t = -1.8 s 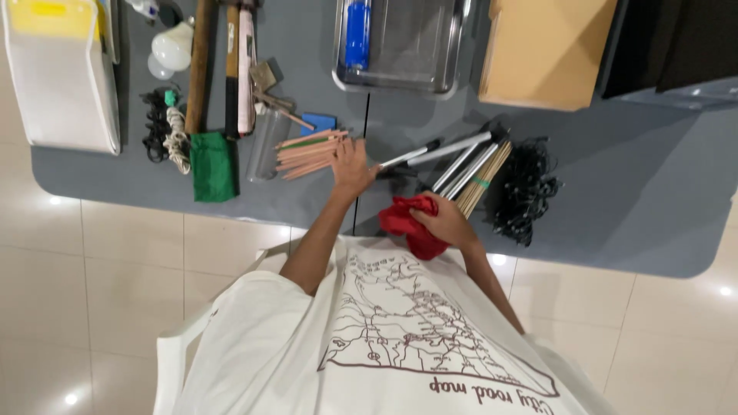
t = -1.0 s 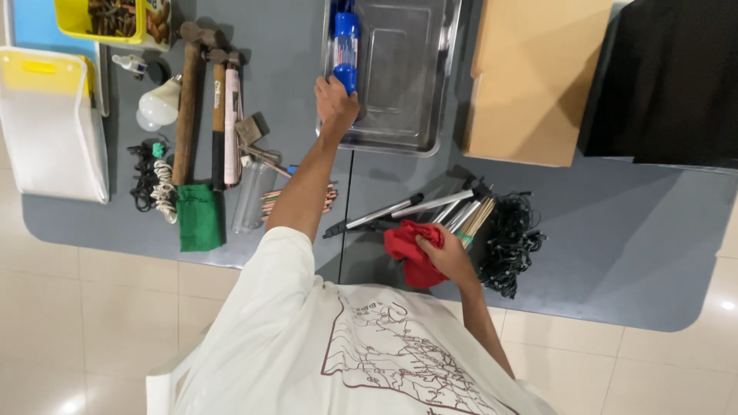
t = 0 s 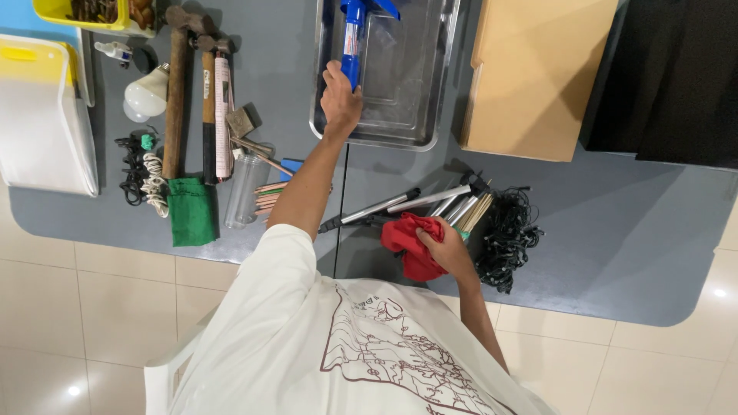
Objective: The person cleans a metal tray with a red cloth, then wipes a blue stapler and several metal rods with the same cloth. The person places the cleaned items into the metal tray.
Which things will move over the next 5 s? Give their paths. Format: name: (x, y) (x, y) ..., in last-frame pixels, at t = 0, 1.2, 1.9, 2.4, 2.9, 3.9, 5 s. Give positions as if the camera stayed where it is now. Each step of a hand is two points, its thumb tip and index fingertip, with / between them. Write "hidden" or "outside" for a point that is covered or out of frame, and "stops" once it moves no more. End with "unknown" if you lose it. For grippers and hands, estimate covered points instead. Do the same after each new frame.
red cloth: (413, 244) (413, 244) (414, 243) (416, 240) (404, 224) (373, 182) (447, 200)
blue stapler: (353, 40) (352, 45) (347, 45) (353, 60) hidden hidden hidden
silver rod with black hinged brace: (370, 210) (370, 210) (370, 210) (370, 210) (370, 210) (370, 210) (365, 191)
left hand: (357, 88)/(338, 65) (356, 90)/(338, 69) (352, 88)/(336, 68) (351, 104)/(339, 87) (420, 282)/(392, 259) (408, 257)/(408, 242) (379, 187)/(378, 185)
right hand: (418, 230)/(423, 223) (418, 228)/(423, 222) (420, 228)/(424, 222) (421, 228)/(427, 221) (447, 221)/(454, 214) (431, 195)/(439, 172) (459, 204)/(466, 187)

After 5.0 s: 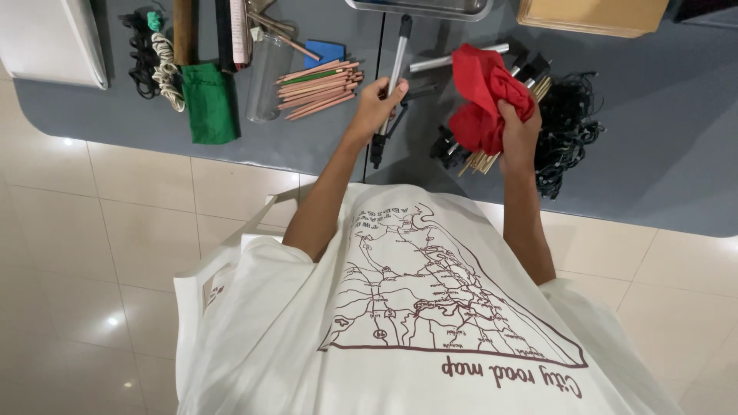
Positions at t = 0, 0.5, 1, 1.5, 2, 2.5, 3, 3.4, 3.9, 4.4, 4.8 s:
red cloth: (487, 98) (473, 84) (406, 55) (378, 119) (522, 32) (428, 108) (384, 136) (398, 121) (408, 105) (429, 71) (454, 60)
silver rod with black hinged brace: (392, 86) (387, 88) (403, 119) (365, 54) (370, 70) (380, 79) (366, 61) (369, 64) (403, 70) (417, 121) (433, 133)
left hand: (407, 86)/(406, 87) (394, 68)/(399, 79) (403, 56)/(415, 53) (354, 45)/(369, 40) (349, 35)/(383, 33) (362, 43)/(392, 46) (324, 51)/(355, 34) (349, 61)/(350, 53) (398, 88)/(397, 80) (406, 103)/(399, 95) (423, 112)/(422, 119)
right hand: (502, 102)/(511, 82) (497, 88)/(478, 72) (412, 90)/(417, 55) (433, 147)/(415, 115) (569, 51)/(568, 18) (441, 111)/(429, 91) (385, 134)/(376, 127) (395, 141)/(395, 116) (404, 121)/(401, 101) (424, 92)/(429, 56) (459, 56)/(474, 29)

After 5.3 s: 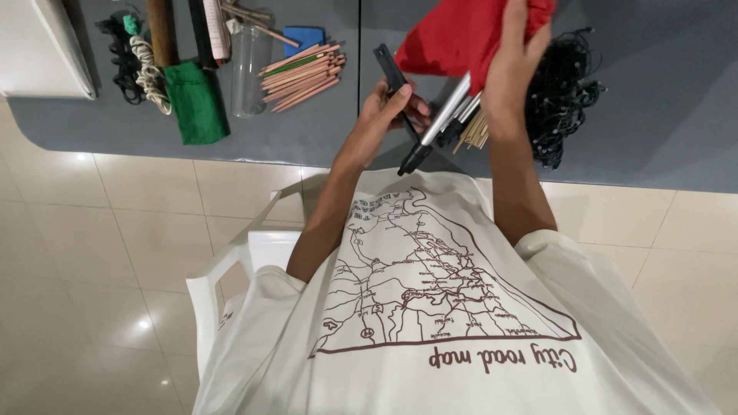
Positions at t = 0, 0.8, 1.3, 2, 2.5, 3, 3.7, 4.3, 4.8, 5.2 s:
red cloth: (467, 37) (508, 60) (474, 58) (457, 88) (410, 105) (389, 40) (383, 35) (398, 14) (405, 17) (398, 25)
silver rod with black hinged brace: (450, 106) (441, 104) (419, 103) (398, 80) (387, 2) outside outside outside outside outside
left hand: (402, 88)/(409, 88) (380, 81)/(361, 68) (423, 120)/(413, 79) (381, 93)/(377, 66) (378, 31)/outside (369, 105)/(359, 77) (368, 118)/(360, 96) (369, 121)/(362, 103) stops
right hand: (524, 8)/outside (516, 52)/(522, 34) (474, 52)/(474, 42) (443, 89)/(451, 45) (411, 64)/(407, 66) outside outside outside outside outside

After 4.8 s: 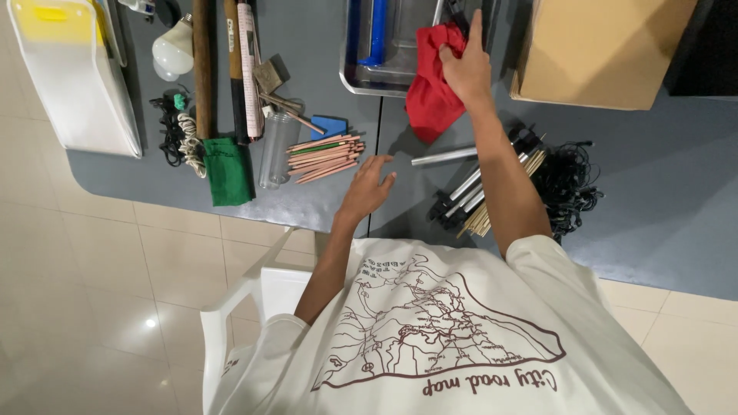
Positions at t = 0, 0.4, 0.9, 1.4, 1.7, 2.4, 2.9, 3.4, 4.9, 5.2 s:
red cloth: (435, 83) (428, 89) (439, 144) (444, 189) (450, 188) (430, 219) (452, 222) (476, 213) (440, 225) (430, 235)
silver rod with black hinged brace: (444, 15) (440, 16) (437, 21) (457, 6) (463, 7) (459, 74) stops
joined silver tripod legs with black head: (470, 188) (470, 188) (470, 188) (470, 188) (470, 188) (470, 188) (483, 167) (487, 191) (497, 313) (416, 309)
left hand: (393, 175)/(389, 159) (393, 175)/(390, 160) (389, 105)/(389, 85) (445, 59)/(440, 29) (454, 63)/(448, 29) (448, 162)/(441, 150) (451, 157)/(442, 151) (444, 160)/(431, 154) (469, 163)/(462, 141) (435, 130)/(442, 129)
right hand: (442, 52)/(474, 14) (435, 54)/(451, 36) (434, 106)/(438, 105) (451, 157)/(445, 158) (459, 157)/(453, 158) (424, 203)/(424, 197) (450, 205)/(449, 199) (484, 191)/(492, 163) (450, 219)/(452, 164) (446, 246)/(417, 198)

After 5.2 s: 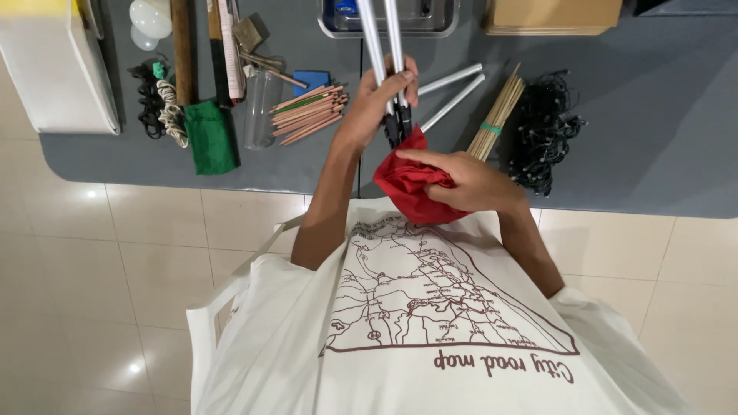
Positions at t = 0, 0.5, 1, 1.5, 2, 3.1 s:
red cloth: (415, 182) (462, 180) (471, 142) (455, 84) (415, 148) (439, 110)
joined silver tripod legs with black head: (383, 48) (364, 52) (359, 64) (443, 66) (407, 125) (367, 112)
left hand: (410, 74)/(417, 75) (401, 71)/(410, 61) (403, 95)/(408, 85) (454, 143)/(463, 103) (411, 164)/(420, 148) (346, 73)/(353, 73)
right hand: (432, 191)/(399, 147) (467, 177)/(442, 148) (487, 145)/(473, 105) (446, 78)/(467, 39) (416, 142)/(403, 118) (457, 105)/(457, 84)

